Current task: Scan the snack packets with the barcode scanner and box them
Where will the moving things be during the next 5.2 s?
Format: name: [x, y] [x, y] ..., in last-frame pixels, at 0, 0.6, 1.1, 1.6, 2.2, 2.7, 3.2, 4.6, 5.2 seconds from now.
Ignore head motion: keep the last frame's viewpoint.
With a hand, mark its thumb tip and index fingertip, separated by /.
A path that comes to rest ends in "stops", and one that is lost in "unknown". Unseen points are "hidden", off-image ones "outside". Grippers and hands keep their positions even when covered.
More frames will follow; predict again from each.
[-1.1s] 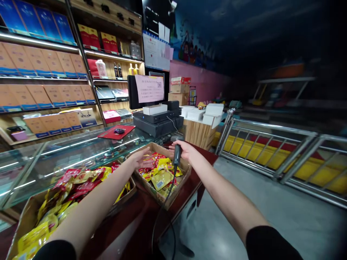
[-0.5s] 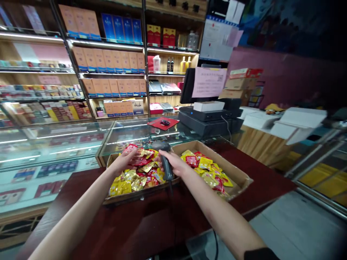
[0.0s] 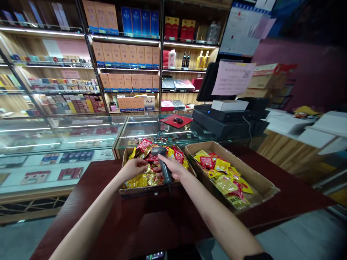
corded barcode scanner: [164, 163] [169, 163] [171, 160] [179, 163] [174, 173] [174, 174] [174, 184] [171, 185] [188, 159]
small gold snack packet: [151, 178] [153, 172] [150, 158] [153, 155] [157, 152] [157, 152] [160, 151] [157, 151] [177, 156]
left hand: [149, 167]/[149, 165] [150, 175]/[151, 168] [152, 154]/[152, 153] unknown
right hand: [158, 155]/[157, 158] [163, 152]/[163, 155] [166, 149]/[165, 152] [174, 151]/[173, 153] [169, 167]/[169, 165] [169, 169]/[169, 167] [170, 178]/[168, 176] [168, 182]/[166, 177] [188, 148]/[184, 154]

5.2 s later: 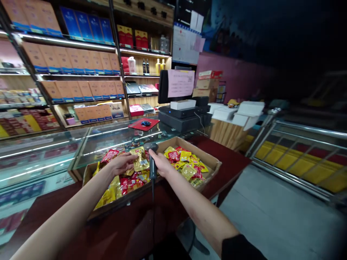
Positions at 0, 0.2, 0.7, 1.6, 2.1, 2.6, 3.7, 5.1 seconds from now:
corded barcode scanner: [152, 159] [180, 153] [207, 153] [130, 177] [141, 169] [133, 182] [128, 194] [135, 191]
small gold snack packet: [140, 159] [168, 152] [180, 158] [201, 169] stops
long gold snack packet: hidden hidden hidden hidden [112, 165] [119, 164] [127, 161] [127, 161]
left hand: [139, 157]/[136, 154] [165, 151]/[164, 148] [185, 155]/[183, 153] [115, 186]/[120, 174] [113, 162]/[114, 160] [121, 160]/[117, 160] [127, 158]/[126, 156] [127, 156]/[128, 157]
right hand: [149, 149]/[148, 155] [178, 143]/[175, 148] [206, 144]/[203, 146] [122, 174]/[125, 174] [133, 164]/[135, 164] [126, 179]/[129, 176] [122, 192]/[123, 191] [123, 193]/[128, 192]

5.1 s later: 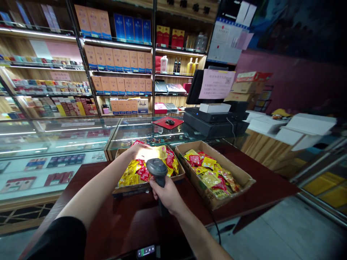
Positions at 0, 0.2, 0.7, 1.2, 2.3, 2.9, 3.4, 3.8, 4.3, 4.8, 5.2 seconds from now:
corded barcode scanner: [159, 181] [160, 180] [171, 155] [223, 161] [205, 155] [150, 171] [154, 168] [162, 162] [166, 159] [162, 174] [156, 174]
long gold snack packet: [155, 153] [155, 153] [152, 154] [193, 155] hidden [226, 177] stops
yellow snack packet: hidden hidden hidden hidden hidden [133, 175] [132, 167] [148, 160] [151, 145] stops
left hand: [152, 148]/[153, 149] [153, 151]/[152, 149] [151, 150]/[150, 148] [192, 150]/[193, 150] [169, 148]/[168, 147] [134, 178]/[136, 172] [134, 160]/[133, 161] [149, 156]/[150, 153] [151, 144]/[150, 143] [153, 146]/[153, 145] [152, 146]/[151, 146]
right hand: [150, 179]/[152, 181] [151, 177]/[152, 177] [163, 151]/[163, 148] [214, 154]/[210, 152] [199, 152]/[194, 149] [142, 171]/[140, 168] [148, 166]/[147, 162] [157, 161]/[156, 156] [158, 156]/[159, 154] [153, 171]/[156, 171] [148, 169]/[151, 170]

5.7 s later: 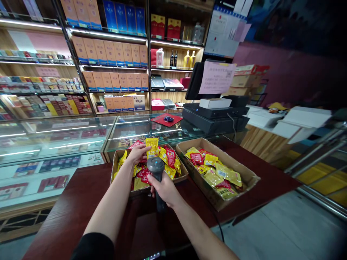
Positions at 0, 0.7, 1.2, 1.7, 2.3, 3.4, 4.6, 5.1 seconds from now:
corded barcode scanner: [158, 180] [161, 174] [170, 154] [202, 154] [253, 164] [167, 164] [166, 157] [168, 160]
yellow snack packet: [152, 148] [152, 148] [152, 149] [180, 147] [216, 163] stops
small gold snack packet: hidden hidden hidden hidden hidden [149, 159] [149, 148] [151, 149]
left hand: [153, 148]/[151, 147] [152, 148]/[151, 147] [152, 147]/[151, 147] [185, 144]/[181, 145] [216, 149]/[209, 151] [148, 160]/[150, 159] [144, 137]/[149, 141] [152, 146]/[151, 144]
right hand: [148, 175]/[152, 175] [152, 169]/[154, 167] [166, 148]/[162, 146] [199, 147]/[194, 145] [248, 156]/[240, 153] [164, 161]/[160, 158] [162, 150]/[158, 148] [162, 156]/[162, 153]

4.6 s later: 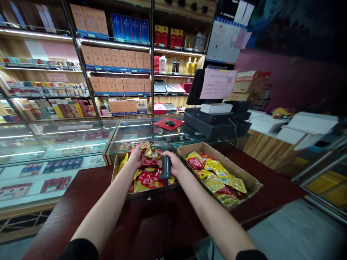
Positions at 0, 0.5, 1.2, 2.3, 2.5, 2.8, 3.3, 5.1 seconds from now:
corded barcode scanner: [166, 160] [168, 163] [163, 180] [162, 181] [163, 181] [169, 168] [169, 159] [170, 158]
left hand: [145, 140]/[150, 144] [152, 150]/[151, 148] [151, 152]/[150, 150] [151, 153]/[149, 151] [150, 152]/[150, 151] [151, 153]/[150, 150] [154, 153]/[153, 151] [151, 155]/[150, 151]
right hand: [162, 154]/[158, 152] [162, 160]/[162, 156] [154, 175]/[156, 176] [154, 176]/[156, 178] [154, 175]/[155, 177] [161, 161]/[161, 160] [163, 152]/[163, 152] [163, 152]/[163, 152]

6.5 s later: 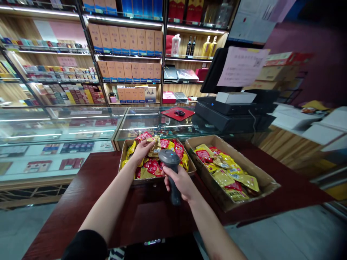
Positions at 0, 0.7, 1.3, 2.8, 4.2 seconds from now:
corded barcode scanner: [172, 172] [167, 177] [167, 177] [190, 143] [177, 144]
small gold snack packet: [153, 144] [155, 145] [154, 145] [174, 143] hidden
left hand: [155, 142]/[156, 141] [156, 143]/[156, 144] [156, 143]/[156, 144] [175, 138]/[171, 139] unknown
right hand: [163, 166]/[164, 169] [158, 169]/[160, 173] [159, 169]/[161, 174] [186, 136]/[182, 136] [172, 136]/[170, 137]

